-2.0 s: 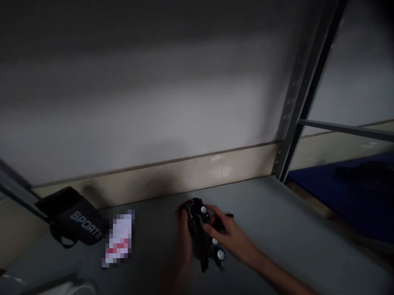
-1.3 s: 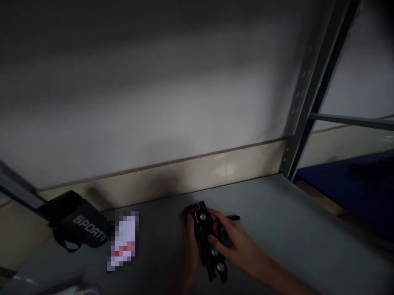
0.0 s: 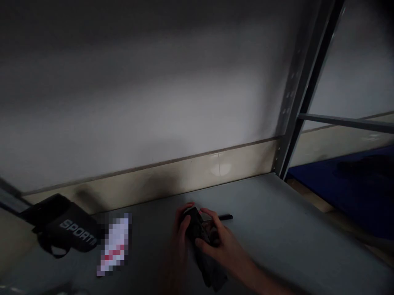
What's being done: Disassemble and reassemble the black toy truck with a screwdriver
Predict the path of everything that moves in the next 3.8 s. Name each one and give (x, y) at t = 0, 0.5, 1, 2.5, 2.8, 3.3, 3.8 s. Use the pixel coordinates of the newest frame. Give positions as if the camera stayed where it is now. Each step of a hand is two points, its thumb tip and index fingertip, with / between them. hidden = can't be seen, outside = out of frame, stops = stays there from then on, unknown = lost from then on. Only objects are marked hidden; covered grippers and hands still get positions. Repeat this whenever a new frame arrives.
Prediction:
black toy truck: (205, 247) (204, 254) (208, 258) (190, 237) (190, 240) (186, 222) (194, 220)
left hand: (189, 212)/(191, 207) (196, 218)/(196, 216) (202, 223)/(204, 218) (175, 214)/(172, 208) (172, 214)/(170, 210) (165, 207)/(162, 201) (168, 208)/(176, 199)
right hand: (197, 239)/(200, 211) (206, 222)/(203, 208) (206, 221)/(200, 214) (196, 246)/(195, 230) (194, 247)/(195, 245) (198, 238)/(197, 232) (202, 239)/(201, 232)

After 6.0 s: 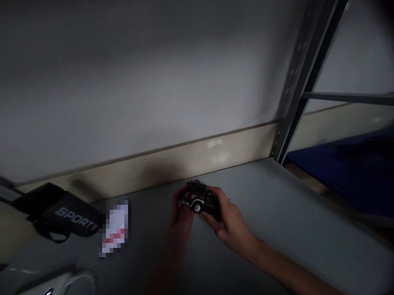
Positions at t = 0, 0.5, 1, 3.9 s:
black toy truck: (200, 201) (206, 202) (205, 210) (188, 208)
left hand: (187, 201)/(185, 190) (201, 210)/(201, 191) (198, 206)/(199, 194) (188, 201)/(191, 194)
right hand: (204, 214)/(205, 195) (201, 213)/(202, 195) (201, 209)/(206, 200) (209, 213)/(213, 216)

